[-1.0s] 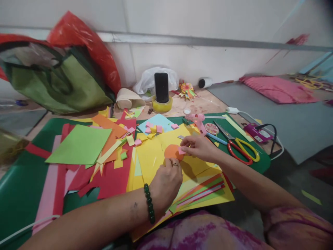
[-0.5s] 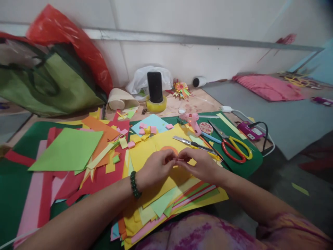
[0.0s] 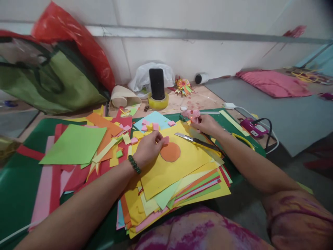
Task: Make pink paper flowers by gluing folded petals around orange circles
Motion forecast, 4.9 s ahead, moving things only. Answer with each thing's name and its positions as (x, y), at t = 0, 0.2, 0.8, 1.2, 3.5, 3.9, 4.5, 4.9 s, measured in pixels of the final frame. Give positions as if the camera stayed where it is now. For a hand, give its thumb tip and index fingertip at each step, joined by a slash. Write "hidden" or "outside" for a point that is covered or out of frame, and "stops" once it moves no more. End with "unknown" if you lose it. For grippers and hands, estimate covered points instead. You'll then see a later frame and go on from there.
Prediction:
pink hot glue gun: (193, 115) (211, 106) (199, 160) hidden (198, 117) stops
left hand: (165, 139)/(162, 139) (164, 147)/(166, 146) (168, 157)/(167, 163) (167, 157)/(165, 163) unknown
right hand: (192, 124)/(197, 125) (203, 119)/(205, 121) (194, 171)/(182, 159) unknown

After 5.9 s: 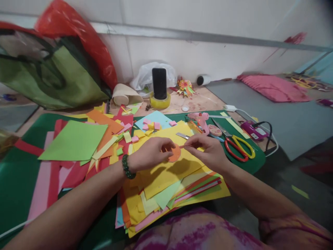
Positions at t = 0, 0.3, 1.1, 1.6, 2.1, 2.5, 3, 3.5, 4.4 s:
folded pink paper petal: (182, 147) (180, 153) (177, 155) (178, 155) (178, 155) (179, 155) (178, 156) (178, 156) hidden
left hand: (172, 153)/(174, 152) (167, 159)/(168, 165) (166, 161)/(166, 166) (170, 160)/(173, 161) (171, 160)/(171, 161) (171, 160)/(172, 161) (172, 160)/(171, 163) (167, 159)/(170, 159) (167, 159)/(168, 161)
right hand: (184, 146)/(185, 148) (185, 156)/(180, 156) (182, 158)/(179, 158) (182, 157)/(179, 157) (183, 157)/(180, 158) (183, 158)/(179, 160) (183, 159)/(180, 161) (186, 157)/(178, 158) (185, 155)/(177, 159)

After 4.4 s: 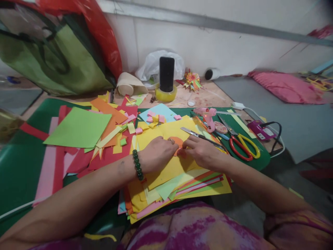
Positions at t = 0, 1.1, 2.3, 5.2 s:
pink hot glue gun: (207, 115) (207, 115) (207, 115) (203, 144)
left hand: (170, 153)/(171, 154) (166, 152)/(167, 157) (167, 153)/(168, 157) (172, 154)/(182, 154)
right hand: (189, 149)/(180, 153) (185, 151)/(183, 153) (188, 148)/(182, 150) (198, 154)/(192, 150)

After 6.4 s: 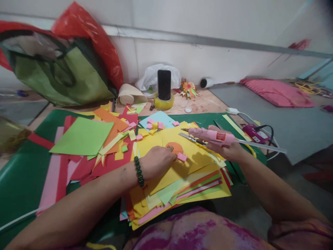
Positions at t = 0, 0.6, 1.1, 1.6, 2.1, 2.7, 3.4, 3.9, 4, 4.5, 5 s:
pink hot glue gun: (213, 136) (204, 118) (199, 116) stops
folded pink paper petal: (176, 124) (176, 124) (176, 124) (180, 133) (185, 145) (183, 151) (184, 154) (184, 153) (184, 153) (183, 151) (179, 153)
left hand: (168, 159)/(171, 163) (167, 160)/(169, 163) (166, 160)/(168, 163) (166, 160)/(168, 162) (166, 160)/(168, 162) (166, 159)/(169, 161) (172, 158)/(177, 156) (173, 158)/(178, 156) (173, 158)/(178, 156) (168, 157)/(176, 154) (169, 156)/(173, 156)
right hand: (202, 144)/(189, 135) (199, 122)/(206, 131) (198, 125)/(206, 131) (171, 125)/(172, 122) (186, 143)/(188, 141) (181, 149)/(184, 150) (183, 148)/(185, 151) (183, 148)/(184, 150) (183, 148)/(184, 150) (190, 149)/(183, 149) (184, 153)/(181, 156)

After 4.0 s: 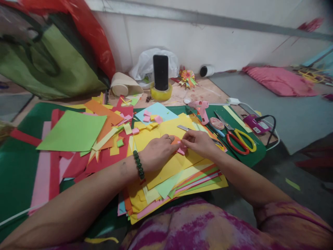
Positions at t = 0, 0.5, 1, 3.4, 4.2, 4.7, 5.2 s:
pink hot glue gun: (200, 108) (200, 108) (200, 108) (200, 145) (198, 140) (198, 138) (216, 107)
left hand: (172, 152)/(177, 150) (166, 151)/(175, 147) (167, 150)/(171, 150) (168, 149)/(165, 153) stops
right hand: (181, 141)/(183, 143) (189, 142)/(182, 143) (182, 146)/(180, 150) (196, 152)/(199, 153) (194, 148)/(192, 146) (194, 147)/(192, 145) (206, 112)/(204, 114)

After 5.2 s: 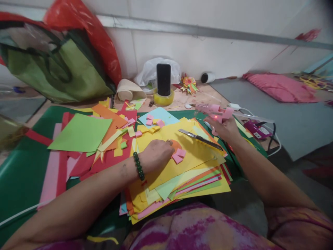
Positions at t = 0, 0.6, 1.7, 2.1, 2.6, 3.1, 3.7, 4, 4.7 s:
pink hot glue gun: (215, 112) (200, 114) stops
folded pink paper petal: (161, 124) (161, 124) (182, 144) (190, 128) (211, 110) (181, 147) stops
left hand: (168, 152)/(166, 156) (164, 155)/(165, 159) (167, 153)/(166, 157) (175, 152)/(178, 150) (167, 147)/(172, 126) (168, 150)/(171, 150) stops
right hand: (206, 116)/(204, 119) (200, 123)/(211, 130) (182, 142)/(184, 143) (190, 126)/(193, 127) (212, 108)/(216, 107) (182, 144)/(184, 144) stops

